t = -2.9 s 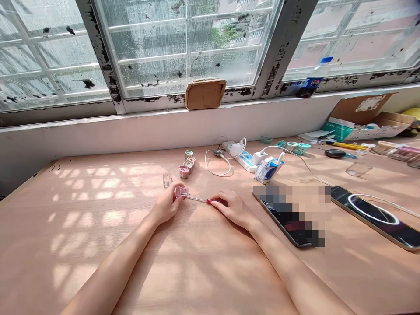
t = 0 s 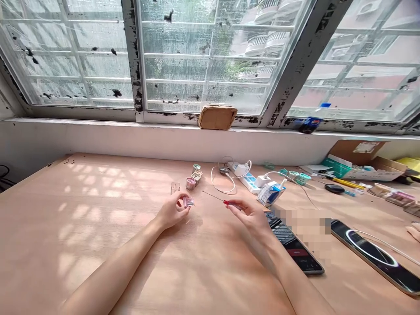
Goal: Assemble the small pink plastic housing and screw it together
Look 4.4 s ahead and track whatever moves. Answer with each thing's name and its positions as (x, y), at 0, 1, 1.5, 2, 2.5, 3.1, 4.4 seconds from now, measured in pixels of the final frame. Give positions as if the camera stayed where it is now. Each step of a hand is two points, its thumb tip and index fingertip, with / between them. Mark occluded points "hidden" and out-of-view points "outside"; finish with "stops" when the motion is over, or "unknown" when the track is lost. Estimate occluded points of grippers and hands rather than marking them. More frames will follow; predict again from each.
small pink plastic housing: (188, 202) (191, 208) (192, 209) stops
red and purple screwdriver: (224, 201) (215, 209) (214, 209) (213, 210) stops
left hand: (187, 207)/(189, 199) (190, 214)/(193, 205) stops
right hand: (227, 205)/(226, 202) (219, 210)/(218, 210) (217, 210)/(217, 210) (217, 210)/(216, 211) (216, 211)/(214, 211) (216, 208)/(217, 212) (213, 209)/(217, 215)

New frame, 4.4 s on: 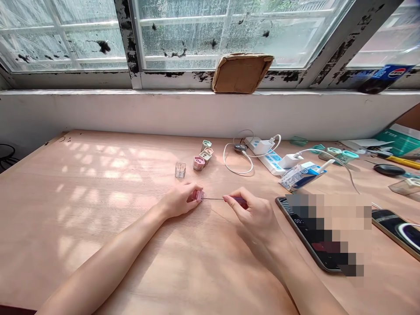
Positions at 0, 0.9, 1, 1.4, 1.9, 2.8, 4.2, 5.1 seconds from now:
small pink plastic housing: (199, 196) (199, 196) (199, 195) (199, 195) (198, 192) (192, 177) (195, 180) (197, 182)
red and purple screwdriver: (224, 199) (226, 198) (226, 199) (226, 199) (230, 193) (227, 191) (227, 193) (219, 200)
left hand: (198, 199)/(202, 191) (198, 199)/(202, 192) (198, 199)/(202, 193) (198, 199)/(201, 193) (197, 196)/(199, 188) (195, 182)/(191, 176) (196, 185)/(195, 176) (198, 186)/(196, 178)
right hand: (226, 195)/(230, 202) (227, 198)/(227, 198) (227, 198)/(228, 201) (226, 197)/(229, 203) (234, 189)/(234, 199) (230, 191)/(230, 194) (231, 194)/(231, 196) (220, 199)/(220, 200)

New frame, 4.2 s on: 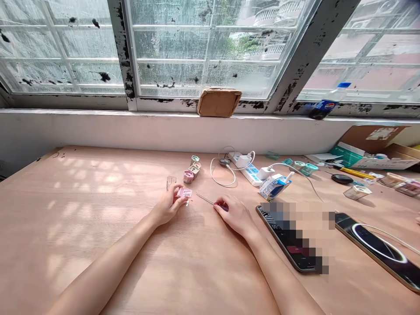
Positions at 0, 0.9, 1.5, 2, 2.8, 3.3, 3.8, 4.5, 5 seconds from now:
small pink plastic housing: (185, 192) (186, 194) (188, 198) (189, 198) (190, 199) stops
red and purple screwdriver: (214, 204) (205, 210) (201, 208) (206, 206) (207, 210) (208, 209) (209, 208) stops
left hand: (186, 197)/(185, 189) (187, 198)/(186, 191) (188, 201)/(188, 192) (187, 202)/(188, 193) (190, 204)/(189, 194) stops
right hand: (218, 205)/(217, 207) (206, 209)/(207, 210) (202, 209)/(201, 210) (207, 205)/(208, 208) (208, 206)/(209, 209) (209, 205)/(211, 208) (209, 204)/(210, 207) (207, 203)/(210, 206) (210, 198)/(213, 202)

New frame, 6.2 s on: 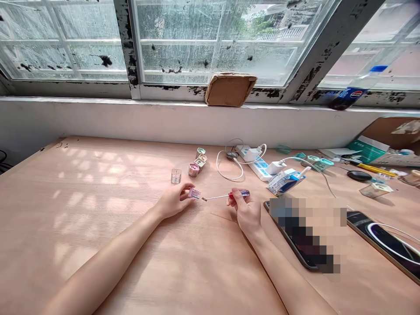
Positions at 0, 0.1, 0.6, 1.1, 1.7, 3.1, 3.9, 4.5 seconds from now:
small pink plastic housing: (194, 193) (196, 198) (199, 203) (199, 203) (199, 202) (193, 189) (191, 186) (196, 187)
red and purple screwdriver: (229, 195) (229, 196) (225, 198) (225, 197) (226, 196) (222, 194) (220, 199) (219, 199)
left hand: (195, 199)/(196, 188) (196, 203)/(198, 191) (199, 207)/(201, 196) (199, 206)/(203, 204) (198, 206)/(202, 204) (193, 192)/(192, 191) (197, 187)/(190, 185) (204, 189)/(196, 188)
right hand: (233, 187)/(232, 194) (233, 187)/(232, 194) (227, 189)/(227, 196) (228, 189)/(227, 196) (227, 189)/(227, 195) (226, 189)/(226, 191) (224, 200)/(221, 200) (222, 199)/(218, 200)

